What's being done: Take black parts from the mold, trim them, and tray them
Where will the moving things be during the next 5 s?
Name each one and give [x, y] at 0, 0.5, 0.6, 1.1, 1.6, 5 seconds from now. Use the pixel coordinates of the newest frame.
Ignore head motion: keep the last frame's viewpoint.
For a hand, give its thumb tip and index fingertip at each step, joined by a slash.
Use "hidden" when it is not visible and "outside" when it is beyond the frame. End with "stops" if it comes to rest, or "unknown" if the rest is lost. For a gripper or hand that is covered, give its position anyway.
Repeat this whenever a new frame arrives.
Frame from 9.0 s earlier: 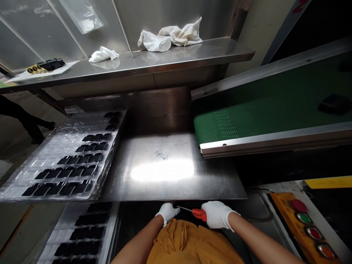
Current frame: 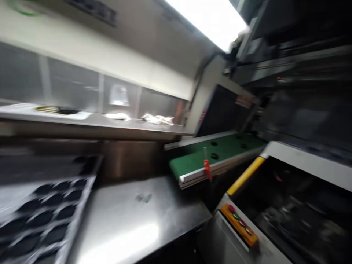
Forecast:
black plastic part: hidden hidden hidden [302, 187] [302, 186] [160, 210]
black plastic part: hidden hidden hidden [342, 207] [342, 209] [182, 205]

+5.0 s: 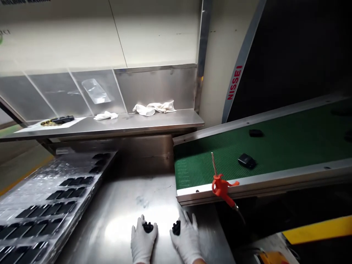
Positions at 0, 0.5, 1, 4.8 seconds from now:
black plastic part: [147, 227] [180, 222] hidden hidden

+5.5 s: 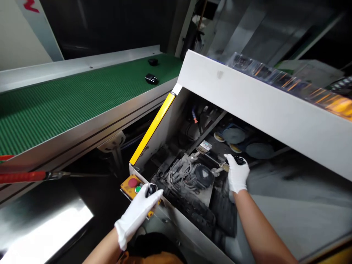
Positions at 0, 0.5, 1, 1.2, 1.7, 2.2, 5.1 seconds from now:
black plastic part: [151, 191] [172, 175] [198, 139] [205, 129] [209, 135] [209, 135] hidden
left hand: [164, 189]/[161, 189] [173, 162]/[181, 176] unknown
right hand: [227, 154]/[228, 156] [228, 177]/[238, 171] [213, 212]/[213, 205] [213, 217]/[212, 210] [213, 211]/[208, 205] [213, 196]/[207, 193] [139, 202]/[134, 195]

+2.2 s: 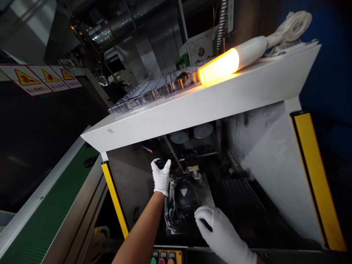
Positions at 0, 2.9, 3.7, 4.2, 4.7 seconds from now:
left hand: [169, 161]/[160, 160] outside unknown
right hand: [200, 217]/[195, 219] outside outside outside unknown

